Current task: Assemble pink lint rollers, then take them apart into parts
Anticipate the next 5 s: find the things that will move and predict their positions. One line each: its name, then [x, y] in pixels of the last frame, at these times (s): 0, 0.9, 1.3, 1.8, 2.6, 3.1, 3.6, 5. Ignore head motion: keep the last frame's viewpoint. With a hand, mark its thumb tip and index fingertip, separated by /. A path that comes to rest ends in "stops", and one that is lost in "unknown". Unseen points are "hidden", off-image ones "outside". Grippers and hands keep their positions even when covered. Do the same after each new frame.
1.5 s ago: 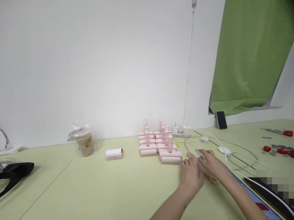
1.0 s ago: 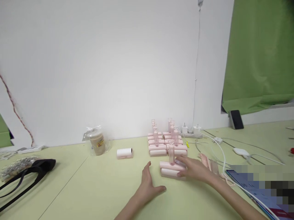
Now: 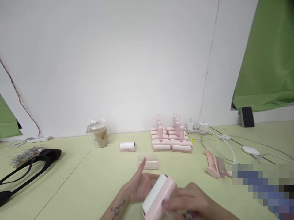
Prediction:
clear-handled screwdriver: [189, 215] [190, 190] [183, 204] [178, 205] [179, 193] [167, 176] [166, 177] [148, 159]
pink lint roller frame: [164, 197] [167, 204] [162, 198] [162, 198] [165, 194] stops
white lint roll: [154, 193] [157, 202] [153, 196] [153, 195] [145, 184] [140, 180] [139, 179] [136, 168]
clear roller handle: [178, 213] [186, 214] hidden hidden hidden [184, 203] stops
round pink end cap: hidden hidden hidden hidden [148, 171] [142, 166] stops
left hand: [147, 163]/[159, 176] [169, 188]/[166, 185] [163, 181]/[160, 177] [161, 181]/[156, 176] [153, 176]/[149, 171] [149, 169]/[145, 165] [147, 170]/[144, 164] [142, 172]/[141, 164]
right hand: [178, 213]/[166, 211] [176, 183]/[178, 196] [171, 192]/[172, 200] [168, 194]/[166, 197] [168, 186]/[170, 196] [160, 172]/[161, 180] [157, 173]/[157, 182] [145, 170]/[143, 161]

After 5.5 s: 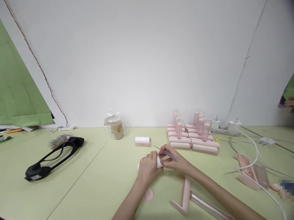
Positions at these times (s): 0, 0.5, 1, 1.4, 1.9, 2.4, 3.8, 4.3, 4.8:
clear-handled screwdriver: [167, 153] [169, 151] [153, 184] [179, 149] [249, 131] [241, 142] hidden hidden [222, 178]
pink lint roller frame: [187, 194] [187, 194] [187, 194] [187, 194] [187, 194] [187, 194] hidden hidden [162, 175]
white lint roll: [152, 163] [148, 154] [136, 147] [160, 151] [169, 153] [164, 158] [142, 141] stops
translucent roller cover: [167, 160] [167, 160] [167, 160] [167, 160] [167, 160] [167, 165] [143, 145] stops
clear roller handle: [208, 207] [208, 207] [208, 207] [208, 207] [208, 207] [208, 207] hidden hidden [202, 169]
round pink end cap: [161, 161] [163, 154] hidden hidden hidden hidden hidden hidden hidden
left hand: [158, 166]/[158, 160] [152, 156]/[149, 151] [140, 148]/[135, 143] [161, 156]/[161, 146] [172, 160]/[174, 149] [169, 165]/[166, 151] unknown
right hand: [164, 164]/[161, 156] [165, 154]/[165, 150] [153, 196]/[151, 188] [172, 147]/[174, 147] [217, 131]/[225, 132] [213, 143]/[213, 141] unknown

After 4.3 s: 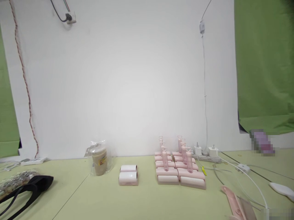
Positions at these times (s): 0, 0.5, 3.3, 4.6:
clear-handled screwdriver: hidden outside outside [253, 191]
pink lint roller frame: hidden outside outside [206, 206]
clear roller handle: hidden [189, 212] outside [250, 214]

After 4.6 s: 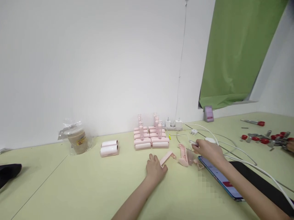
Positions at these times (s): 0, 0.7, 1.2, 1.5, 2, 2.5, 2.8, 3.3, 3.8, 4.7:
clear-handled screwdriver: [195, 144] [171, 147] [152, 149] [151, 150] [164, 181] [164, 188] [164, 192] [166, 195] [163, 208] [158, 177]
pink lint roller frame: [166, 158] [173, 157] [178, 159] stops
pink lint roller frame: [160, 140] [159, 140] [146, 160] [133, 157] [128, 197] [135, 203] [135, 205] [137, 205] [138, 203] [131, 204]
white lint roll: [160, 144] [159, 145] [149, 166] [137, 162] [125, 198] [131, 205] [133, 208] [136, 207] [134, 206] [123, 190]
translucent roller cover: [160, 147] [159, 148] [150, 170] [135, 175] [129, 169] stops
clear roller handle: [159, 131] [159, 131] [147, 146] [145, 143] [149, 199] [155, 207] [156, 210] stops
left hand: [163, 165]/[157, 159] [182, 161]/[173, 152] [141, 181]/[133, 163] [131, 179]/[124, 161] [134, 189]/[135, 176] [143, 189]/[137, 185] [146, 191]/[139, 187] [146, 201]/[141, 189] [145, 188]/[140, 186] [132, 176]/[129, 172]
right hand: [194, 145]/[197, 150] [160, 135]/[162, 133] [147, 151]/[150, 152] [141, 151]/[144, 153] [154, 184]/[146, 179] [150, 186]/[147, 193] [151, 189]/[148, 199] [148, 193]/[147, 195] [150, 195]/[142, 190] [145, 173]/[142, 177]

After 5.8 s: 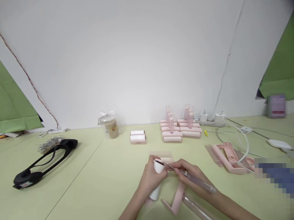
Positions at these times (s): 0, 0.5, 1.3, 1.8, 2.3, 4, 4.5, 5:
clear-handled screwdriver: [189, 176] [172, 191] [209, 163] [208, 172] [204, 171] hidden hidden [194, 165]
pink lint roller frame: [179, 196] [179, 196] [179, 196] [179, 196] [179, 196] [175, 170] hidden hidden
white lint roll: [157, 179] [138, 162] [164, 155] [162, 154] [160, 156] [137, 144] stops
translucent roller cover: [162, 157] [162, 157] [162, 157] [166, 161] [162, 162] [138, 149] stops
left hand: [165, 168]/[161, 161] [140, 148]/[134, 144] [166, 160]/[172, 149] [162, 160]/[156, 141] [155, 161]/[150, 150] [168, 166]/[173, 175] unknown
right hand: [175, 168]/[170, 169] [155, 187]/[157, 183] [194, 156]/[191, 153] [194, 168]/[195, 170] [196, 173]/[195, 175] unknown

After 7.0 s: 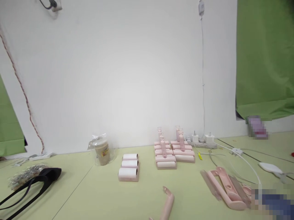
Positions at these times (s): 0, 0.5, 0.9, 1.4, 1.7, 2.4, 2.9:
clear-handled screwdriver: hidden hidden hidden [204, 195] [214, 192] [208, 189] [219, 172]
pink lint roller frame: [168, 206] [168, 206] [168, 206] [168, 206] [169, 210] [171, 218] [209, 173]
clear roller handle: hidden hidden hidden [157, 191] [194, 188] hidden hidden
left hand: [182, 198]/[182, 196] [187, 191]/[184, 187] unknown

